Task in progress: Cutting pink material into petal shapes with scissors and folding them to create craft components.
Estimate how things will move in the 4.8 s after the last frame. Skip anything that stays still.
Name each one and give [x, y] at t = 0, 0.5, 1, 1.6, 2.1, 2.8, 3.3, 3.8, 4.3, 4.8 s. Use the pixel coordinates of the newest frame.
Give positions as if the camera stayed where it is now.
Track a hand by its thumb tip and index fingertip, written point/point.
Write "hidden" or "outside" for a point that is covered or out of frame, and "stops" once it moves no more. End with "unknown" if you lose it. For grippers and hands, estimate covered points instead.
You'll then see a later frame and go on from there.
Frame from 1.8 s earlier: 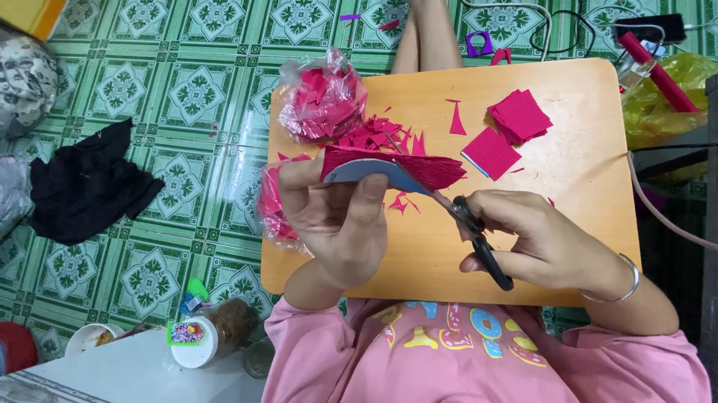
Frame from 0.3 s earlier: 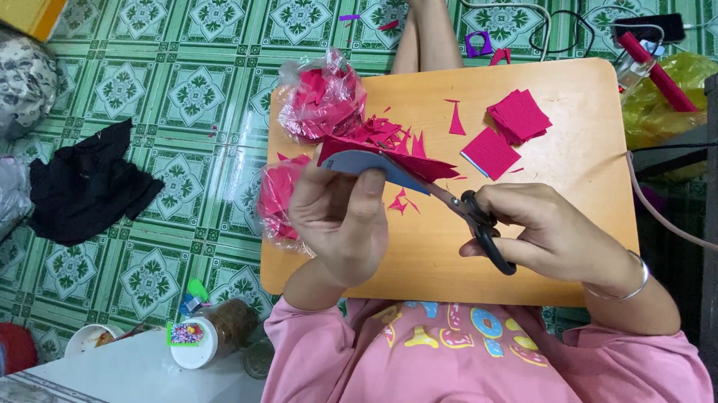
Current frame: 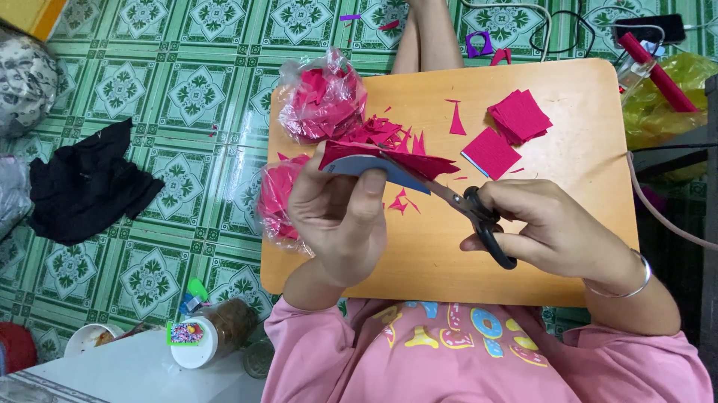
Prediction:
black-handled scissors: [458, 200] [474, 199] [476, 201] [471, 197] [468, 190] [467, 185] [486, 191] [484, 188] [482, 185] [484, 177]
blue petal template: [374, 168] [436, 175] [433, 172] [429, 171] [426, 170] [425, 169] [454, 175] stops
pink paper stack cut into a petal: [393, 158] [430, 156] [428, 153] [420, 153] [414, 152] [404, 148] [442, 153] [437, 155] stops
left hand: [375, 188]/[339, 152] [434, 193]/[415, 167] [431, 190]/[415, 171] [428, 191]/[415, 168] [424, 191]/[407, 169] [422, 187]/[409, 172] [446, 197]/[432, 166] [444, 197]/[434, 166] [443, 199]/[427, 161] [442, 195]/[425, 159]
right hand: [475, 248]/[496, 230] [476, 263]/[457, 193] [476, 264]/[469, 209] [474, 257]/[485, 225] [478, 248]/[494, 225] [475, 232]/[499, 220] [491, 259]/[496, 215] [489, 259]/[503, 218] [487, 246]/[505, 217] [485, 227]/[522, 215]

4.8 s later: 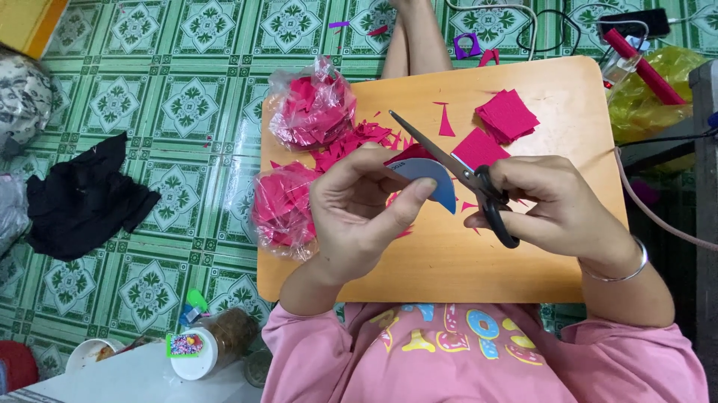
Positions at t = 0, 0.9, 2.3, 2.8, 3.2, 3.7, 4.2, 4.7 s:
black-handled scissors: [468, 177] [486, 189] [486, 191] [488, 192] [490, 193] [496, 195] [501, 200] [504, 204]
blue petal template: [430, 175] [454, 193] [452, 202] [454, 205] [452, 206] [453, 205] [452, 209] [453, 212]
pink paper stack cut into a petal: [413, 153] [444, 165] [440, 166] [441, 169] [442, 171] [444, 174] [446, 182] [446, 185]
left hand: [423, 196]/[404, 162] [444, 207]/[432, 182] [438, 207]/[430, 182] [440, 208]/[432, 187] [438, 210]/[430, 185] [439, 214]/[439, 182] [436, 220]/[440, 179] [436, 223]/[443, 183]
right hand: [471, 227]/[507, 213] [501, 258]/[510, 212] [503, 258]/[522, 216] [507, 260]/[526, 216] [510, 259]/[539, 221] [521, 257]/[553, 220] [536, 256]/[561, 224] [542, 260]/[565, 227]

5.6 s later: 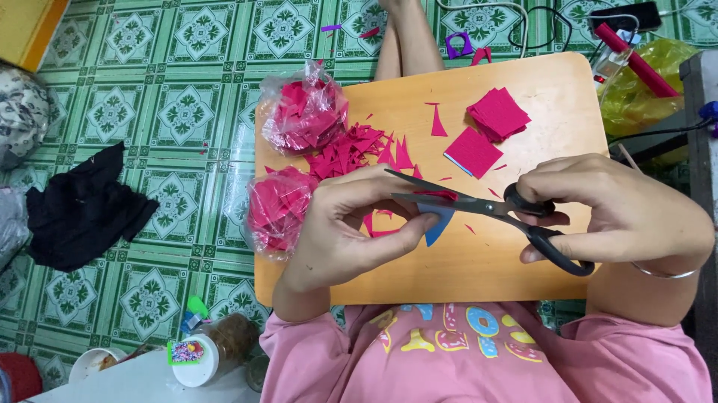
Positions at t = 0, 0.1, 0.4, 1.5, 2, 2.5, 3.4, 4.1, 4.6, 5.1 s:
black-handled scissors: [490, 207] [490, 207] [495, 211] [497, 224] [496, 233] [494, 247] [501, 228] [516, 168] [542, 132] [459, 142]
blue petal template: [439, 218] [439, 218] [438, 224] [431, 238] [425, 247] [411, 253] [420, 247] [433, 222] [460, 181] [450, 194]
pink paper stack cut into a petal: [433, 195] [433, 195] [435, 200] [435, 216] [434, 228] [426, 246] [413, 242] [422, 208] [401, 170] [387, 167]
left hand: [425, 228]/[430, 200] [425, 229]/[430, 201] [427, 235]/[435, 207] [418, 251]/[429, 227] [408, 262]/[425, 236] [394, 279]/[422, 247] [401, 264]/[418, 249] [415, 241]/[427, 205] [406, 184]/[417, 165] [409, 187]/[386, 157]
right hand: [530, 260]/[554, 228] [531, 260]/[553, 229] [539, 260]/[564, 231] [551, 264]/[574, 239] [562, 257]/[559, 230] [559, 261]/[556, 234] [560, 243]/[550, 226] [524, 263]/[466, 203] [465, 186]/[471, 175] [454, 201]/[458, 200]

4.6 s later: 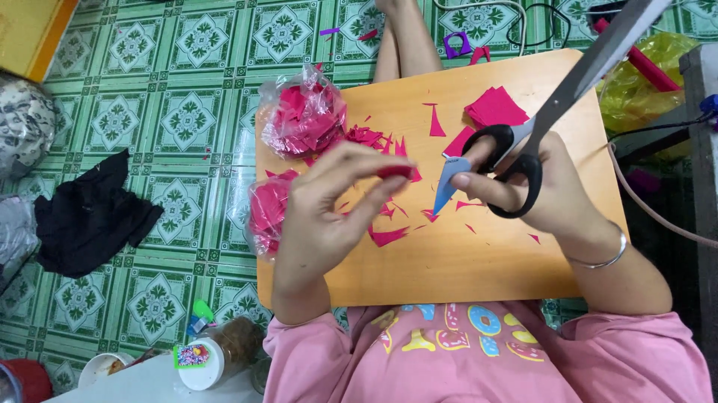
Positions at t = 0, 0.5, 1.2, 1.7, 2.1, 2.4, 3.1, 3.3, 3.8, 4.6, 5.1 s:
black-handled scissors: [536, 129] [454, 140] [469, 123] [555, 137] [574, 147] [592, 148] [487, 150] [476, 173] [453, 195] [448, 190] [449, 190]
blue petal template: [449, 181] [441, 195] [439, 213] stops
pink paper stack cut into a petal: [393, 171] [379, 168] [399, 196] [419, 194] [438, 186] [439, 179] [424, 175] [399, 169] [400, 187] [395, 188] [394, 188]
left hand: [399, 185]/[408, 166] [402, 188]/[376, 159] [410, 227]/[413, 182] [421, 221]/[436, 187] [431, 200]/[440, 181] [423, 183]/[410, 153] [425, 214]/[437, 190] [410, 209]/[424, 180] [416, 212]/[421, 190] stops
right hand: [460, 185]/[466, 173] [450, 200]/[455, 199] [449, 157]/[438, 141] [464, 212]/[456, 185] [460, 208]/[461, 184] [470, 193]/[473, 190] [478, 219]/[476, 199] [468, 240]/[457, 195] [443, 264]/[448, 215] [450, 258]/[464, 211] [448, 256]/[469, 212]

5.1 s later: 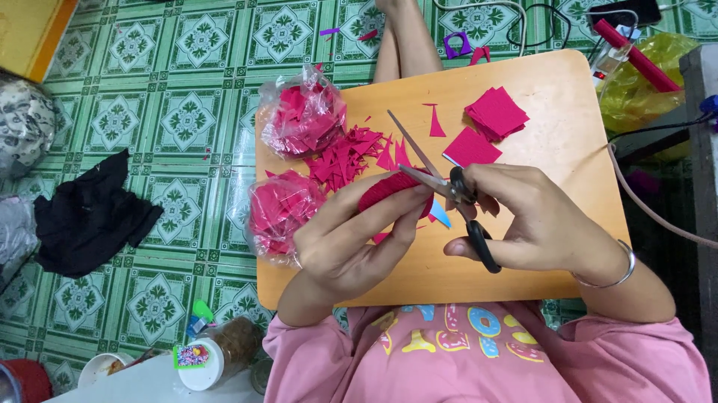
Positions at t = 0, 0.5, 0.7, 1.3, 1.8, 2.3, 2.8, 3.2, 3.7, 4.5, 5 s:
black-handled scissors: [449, 190] [448, 189] [448, 191] [449, 191] [449, 192] [448, 193] [447, 192] [506, 146] [491, 144] [482, 133] [497, 125]
pink paper stack cut into a petal: [394, 188] [392, 187] [391, 187] [389, 187] [388, 187] [386, 187] [385, 187] [404, 189] [421, 214] [343, 187] [228, 195]
left hand: [413, 209]/[416, 191] [415, 207]/[415, 190] [413, 207]/[413, 189] [411, 206]/[411, 189] [411, 206]/[411, 189] [408, 207]/[411, 191] [406, 206]/[409, 189] [416, 216]/[405, 203] [426, 232]/[399, 187] [353, 198]/[337, 164] [230, 203]/[228, 189]
right hand: [448, 257]/[469, 212] [448, 254]/[469, 215] [448, 256]/[469, 213] [450, 254]/[472, 217] [450, 251]/[475, 220] [448, 253]/[476, 219] [447, 250]/[478, 222] [484, 212]/[499, 201] [516, 205]/[504, 192] [514, 193]/[516, 181] [497, 181]/[523, 183]

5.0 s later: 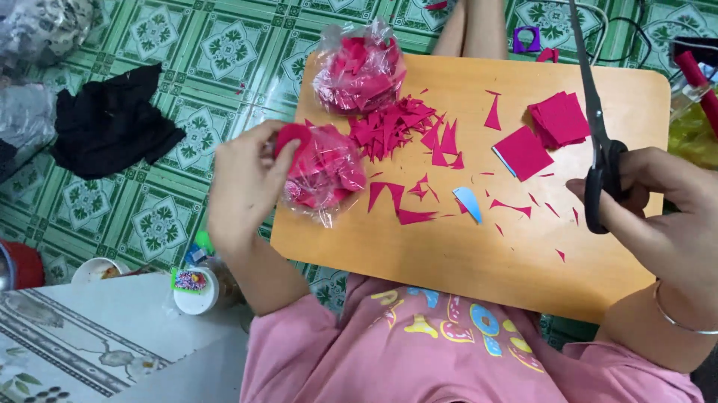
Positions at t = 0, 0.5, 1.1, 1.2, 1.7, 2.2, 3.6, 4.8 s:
black-handled scissors: [599, 129] [559, 136] [554, 136] [555, 134] [523, 161] [529, 159] [476, 166] [481, 174]
blue petal template: [468, 204] [468, 204] [468, 204] [468, 204] [468, 204] [468, 204] [457, 214] [473, 211]
pink paper stack cut into a petal: [292, 140] [318, 162] [315, 158] [314, 158] hidden hidden hidden hidden
clear plastic bag of pink petals: [323, 174] [333, 177] [334, 165] [333, 163] [337, 173] [365, 165] stops
left hand: [293, 148]/[292, 133] [318, 166]/[329, 148] [303, 181]/[314, 111] [304, 183]/[314, 107] [316, 168]/[333, 111] [384, 146]/[392, 125] [462, 204]/[472, 198] [474, 193]/[491, 189]
right hand: [579, 188]/[609, 196] [560, 191]/[584, 187] [574, 199]/[587, 191] [575, 199]/[589, 190] [556, 212]/[574, 208] [556, 212]/[575, 205] [496, 197]/[508, 188] [528, 184]/[550, 166]

